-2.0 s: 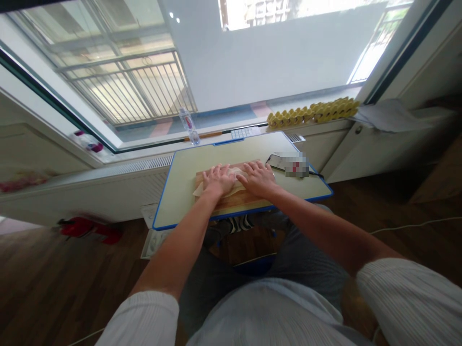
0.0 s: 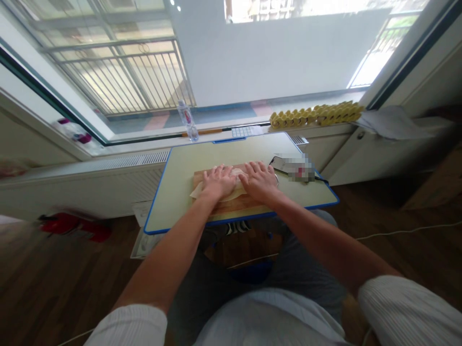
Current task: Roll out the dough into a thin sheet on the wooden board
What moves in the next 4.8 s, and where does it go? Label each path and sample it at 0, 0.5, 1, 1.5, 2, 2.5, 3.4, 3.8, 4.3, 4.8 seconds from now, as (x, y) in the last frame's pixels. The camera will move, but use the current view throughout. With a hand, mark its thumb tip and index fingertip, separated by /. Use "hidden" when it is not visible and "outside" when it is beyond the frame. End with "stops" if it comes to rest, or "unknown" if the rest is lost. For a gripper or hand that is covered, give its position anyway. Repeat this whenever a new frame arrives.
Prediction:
wooden rolling pin: (238, 180) (239, 180) (234, 169) (238, 175) (236, 174) (233, 165) (239, 180) (235, 171) (233, 167) (241, 184)
left hand: (235, 174)/(231, 167) (234, 171)/(231, 165) (231, 158)/(227, 157) (234, 168)/(231, 168) (230, 165)/(227, 163) (229, 156)/(225, 156) (234, 175)/(230, 172) (231, 162)/(228, 161) (231, 159)/(228, 158) (236, 188)/(233, 174)
right hand: (241, 175)/(246, 164) (242, 176)/(247, 166) (237, 162)/(240, 159) (242, 173)/(245, 166) (240, 166)/(243, 161) (235, 156)/(238, 155) (240, 175)/(245, 166) (236, 161)/(238, 159) (235, 160)/(238, 159) (243, 188)/(247, 173)

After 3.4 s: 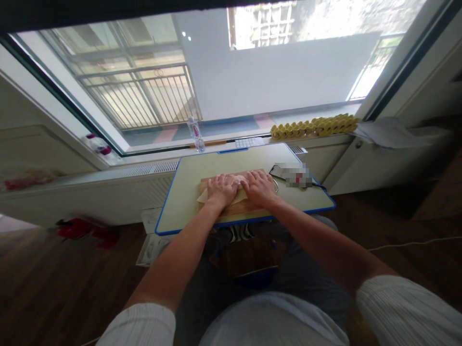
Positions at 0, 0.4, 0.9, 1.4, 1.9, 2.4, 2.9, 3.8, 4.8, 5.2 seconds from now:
wooden rolling pin: (241, 185) (238, 178) (236, 174) (243, 190) (241, 189) (243, 198) (241, 189) (241, 189) (243, 196) (240, 185)
left hand: (237, 181)/(233, 178) (234, 169)/(232, 169) (234, 167)/(231, 167) (238, 192)/(235, 181) (236, 188)/(234, 178) (241, 209)/(236, 194) (236, 187)/(233, 178) (237, 194)/(234, 182) (238, 213)/(236, 196) (236, 183)/(230, 175)
right hand: (242, 181)/(246, 173) (239, 169)/(241, 167) (238, 168)/(240, 168) (244, 193)/(248, 179) (244, 187)/(247, 176) (250, 208)/(253, 191) (243, 187)/(247, 175) (245, 195)/(248, 180) (252, 212)/(254, 192) (245, 180)/(248, 174)

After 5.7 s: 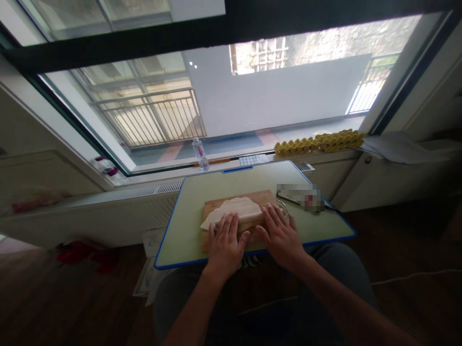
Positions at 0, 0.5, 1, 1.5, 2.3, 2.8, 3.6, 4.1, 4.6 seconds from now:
wooden rolling pin: (247, 218) (247, 220) (245, 204) (248, 220) (246, 211) (245, 209) (241, 197) (247, 217) (242, 200)
left hand: (245, 233)/(237, 214) (244, 230)/(235, 214) (240, 204)/(236, 198) (244, 233)/(238, 216) (240, 216)/(236, 204) (240, 213)/(235, 202) (236, 193)/(234, 189) (243, 226)/(237, 211) (237, 193)/(234, 188)
right hand: (259, 226)/(262, 209) (258, 224)/(261, 207) (252, 200)/(254, 193) (261, 227)/(262, 210) (251, 211)/(256, 198) (251, 208)/(254, 197) (243, 190)/(248, 187) (257, 228)/(257, 211) (244, 198)/(248, 189)

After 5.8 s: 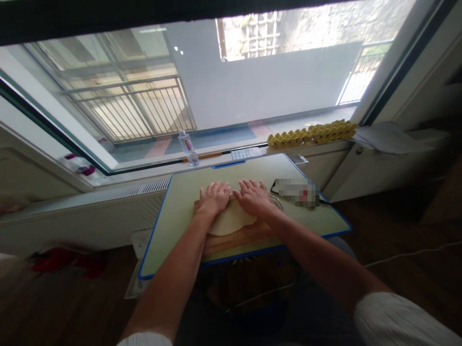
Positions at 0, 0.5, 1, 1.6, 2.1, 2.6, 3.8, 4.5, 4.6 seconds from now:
wooden rolling pin: (234, 197) (240, 211) (233, 197) (236, 200) (237, 205) (232, 193) (239, 201) (240, 214) (240, 212)
left hand: (228, 188)/(227, 183) (236, 223)/(232, 206) (228, 190)/(227, 185) (231, 197)/(227, 190) (233, 204)/(228, 192) (228, 187)/(228, 184) (234, 194)/(232, 189) (229, 210)/(230, 200) (231, 205)/(232, 197)
right hand: (235, 191)/(239, 182) (248, 226)/(249, 206) (234, 192)/(239, 182) (237, 201)/(242, 188) (239, 208)/(244, 192) (232, 188)/(238, 184) (247, 204)/(249, 197) (250, 227)/(250, 210) (250, 221)/(251, 204)

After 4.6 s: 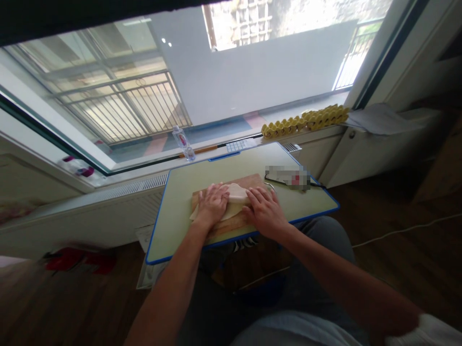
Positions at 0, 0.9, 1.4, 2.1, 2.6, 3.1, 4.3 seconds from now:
wooden rolling pin: (235, 200) (234, 207) (235, 188) (234, 205) (232, 190) (233, 186) (233, 180)
left hand: (226, 194)/(228, 186) (223, 210)/(220, 196) (231, 179)/(230, 176) (226, 207)/(221, 194) (228, 186)/(227, 180) (228, 178)/(228, 176) (228, 174)/(227, 171)
right hand: (245, 206)/(246, 191) (241, 226)/(242, 205) (239, 184)/(245, 181) (240, 216)/(244, 196) (237, 187)/(242, 181) (239, 179)/(242, 182) (234, 174)/(237, 170)

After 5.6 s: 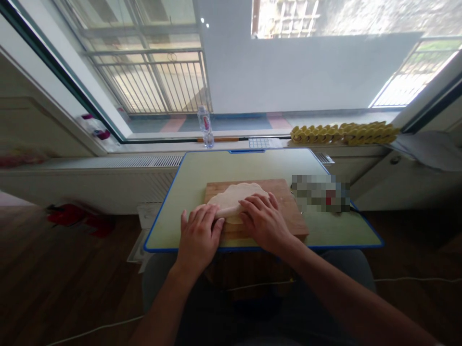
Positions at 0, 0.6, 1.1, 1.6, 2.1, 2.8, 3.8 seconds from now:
wooden rolling pin: (228, 210) (226, 197) (224, 181) (228, 208) (225, 179) (225, 201) (226, 202)
left hand: (220, 218)/(221, 207) (221, 189)/(219, 181) (220, 175)/(220, 172) (221, 211)/(218, 194) (221, 171)/(219, 167) (220, 196)/(218, 186) (221, 197)/(219, 185)
right hand: (241, 213)/(239, 203) (229, 188)/(235, 179) (229, 175)/(234, 173) (234, 209)/(240, 192) (227, 172)/(232, 168) (229, 196)/(236, 185) (230, 199)/(237, 186)

